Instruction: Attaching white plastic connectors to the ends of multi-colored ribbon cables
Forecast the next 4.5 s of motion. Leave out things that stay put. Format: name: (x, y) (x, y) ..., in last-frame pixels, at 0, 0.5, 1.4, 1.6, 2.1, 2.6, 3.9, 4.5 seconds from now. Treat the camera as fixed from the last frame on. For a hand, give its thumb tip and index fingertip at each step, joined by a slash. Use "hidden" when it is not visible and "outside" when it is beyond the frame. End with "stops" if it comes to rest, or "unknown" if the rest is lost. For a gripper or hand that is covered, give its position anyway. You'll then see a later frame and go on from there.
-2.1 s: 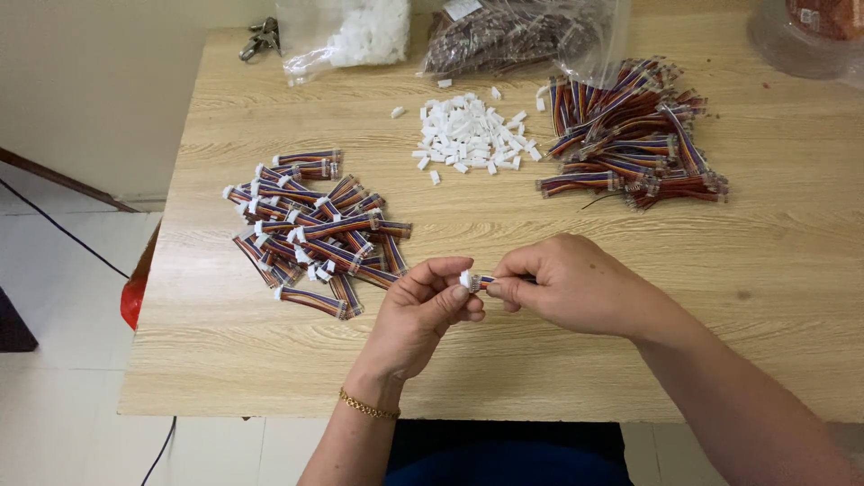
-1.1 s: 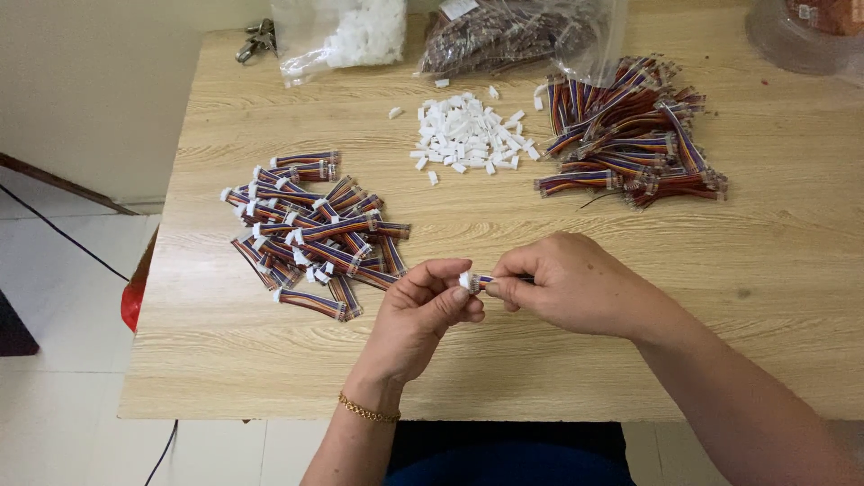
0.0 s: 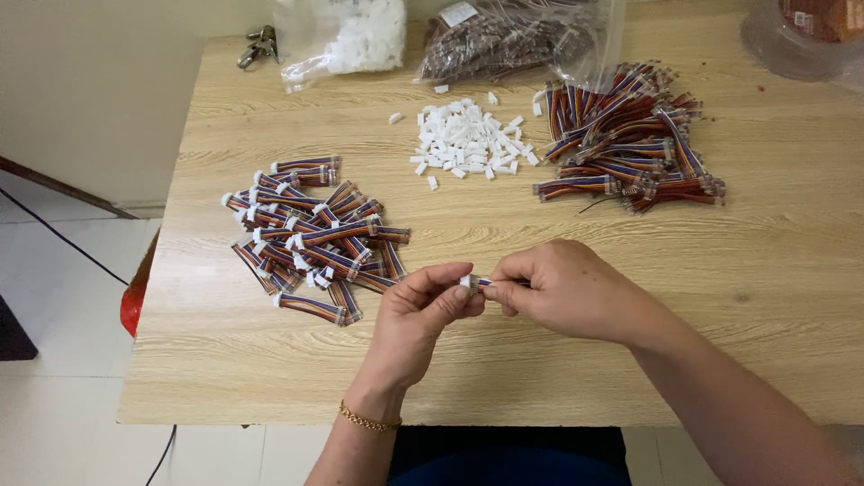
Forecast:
right hand: (497, 291)/(503, 309) (496, 287)/(502, 303) (494, 289)/(494, 297) (491, 286)/(493, 297) (496, 287)/(496, 296) (497, 283)/(497, 296) (497, 285)/(499, 297) (497, 281)/(497, 289)

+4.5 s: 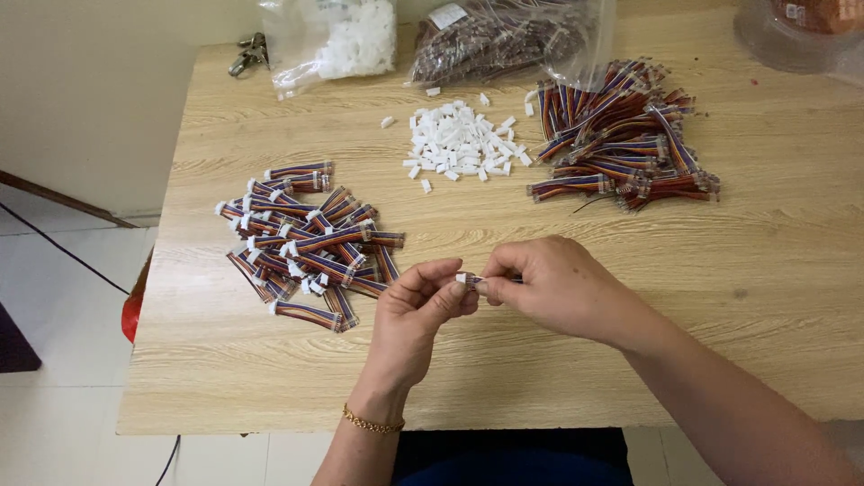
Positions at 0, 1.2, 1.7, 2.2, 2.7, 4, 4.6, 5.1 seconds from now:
multi-colored ribbon cable: (497, 281) (497, 280) (500, 279) (505, 275) (488, 250) (480, 215) (476, 217) (469, 225)
white plastic connector: (460, 278) (463, 278) (466, 277) (469, 272) (456, 252) (453, 221) (450, 222) (448, 227)
left hand: (459, 288)/(458, 267) (463, 286)/(462, 267) (465, 285)/(464, 265) (464, 281)/(465, 261) (454, 262)/(453, 244) (453, 227)/(454, 211) (451, 227)/(452, 211) (447, 233)/(448, 217)
right hand: (490, 284)/(490, 293) (492, 283)/(497, 292) (490, 287)/(494, 295) (501, 289)/(504, 299) (477, 266)/(484, 276) (467, 220)/(467, 225) (464, 219)/(476, 229) (458, 231)/(462, 237)

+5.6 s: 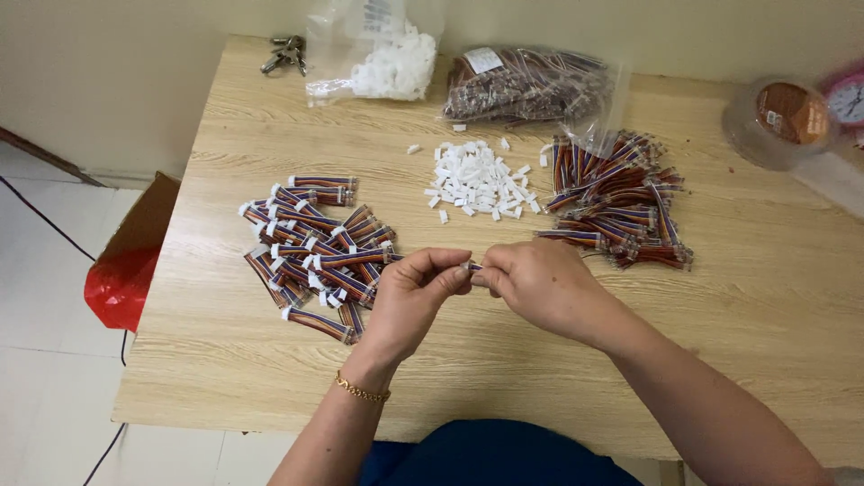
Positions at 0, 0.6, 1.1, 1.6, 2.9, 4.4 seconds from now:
right hand: (483, 272)/(491, 283) (481, 277)/(490, 289) (501, 275)/(499, 277) (496, 286)/(498, 296) (489, 276)/(494, 288) (490, 278)/(491, 284)

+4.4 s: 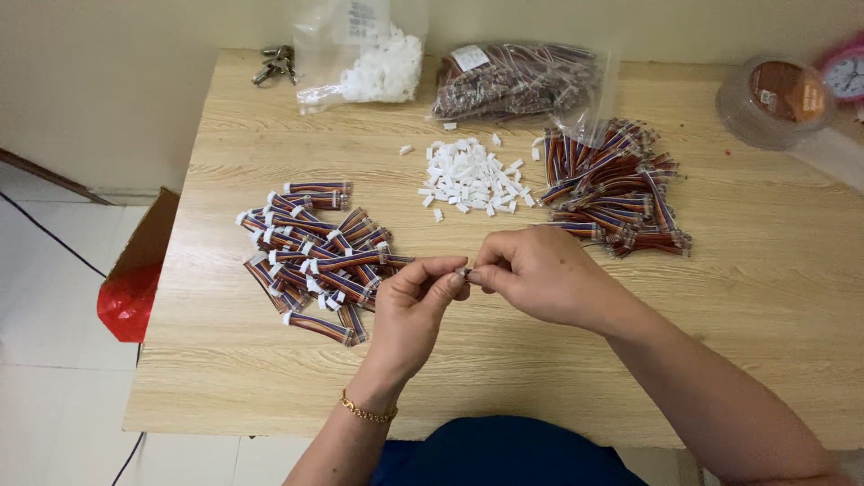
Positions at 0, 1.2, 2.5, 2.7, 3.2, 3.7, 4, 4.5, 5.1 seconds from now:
multi-colored ribbon cable: (483, 275) (482, 276) (480, 277) (480, 278) (482, 277) (482, 282) (479, 285) (467, 275) (464, 261)
white plastic connector: (462, 271) (462, 273) (458, 274) (457, 271) (458, 272) (462, 278) (461, 282) (441, 267) (414, 264)
left hand: (459, 276)/(462, 262) (458, 278)/(462, 261) (457, 277)/(460, 260) (454, 273)/(457, 258) (457, 274)/(462, 259) (460, 278)/(464, 265) (461, 283)/(464, 271) (441, 269)/(447, 256) (414, 262)/(425, 246)
right hand: (481, 271)/(483, 278) (481, 269)/(484, 278) (483, 275)/(488, 285) (478, 272)/(492, 279) (480, 271)/(482, 285) (479, 286)/(490, 298) (478, 286)/(487, 294) (470, 274)/(476, 288) (492, 259)/(485, 264)

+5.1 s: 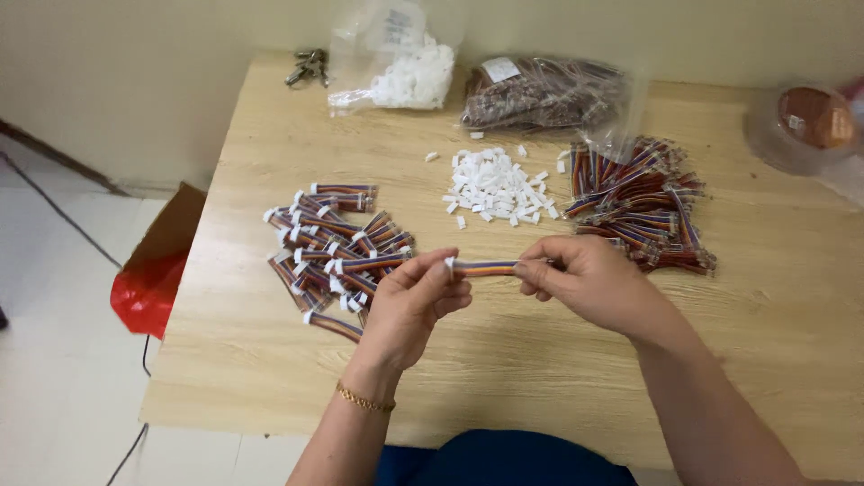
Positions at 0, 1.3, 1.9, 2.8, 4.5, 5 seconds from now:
multi-colored ribbon cable: (494, 269) (358, 276) stops
white plastic connector: (450, 267) hidden (324, 272) stops
multi-colored ribbon cable: hidden (717, 191) (561, 273) (542, 288) hidden hidden
left hand: (443, 267)/(452, 252) (402, 258)/(400, 233) (560, 294)/(559, 289) (505, 303)/(509, 310) (365, 349)/(365, 337) unknown
right hand: (523, 267)/(515, 273) (746, 216)/(743, 212) (577, 265)/(565, 258) (579, 269)/(567, 257) unknown

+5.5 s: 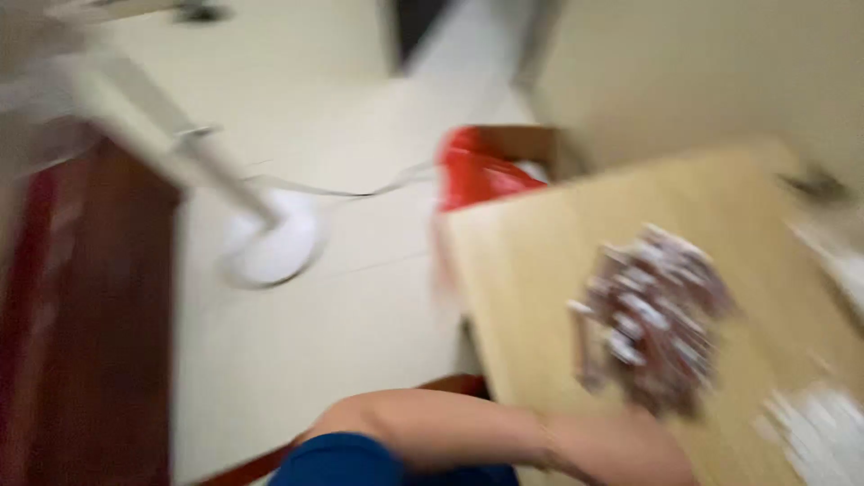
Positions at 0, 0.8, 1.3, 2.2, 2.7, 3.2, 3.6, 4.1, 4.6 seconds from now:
white plastic connector: hidden (789, 388) (813, 433) outside outside outside outside outside outside
left hand: (677, 479)/(705, 478) (784, 390)/(798, 393) (814, 429)/(815, 424) outside outside outside outside outside outside

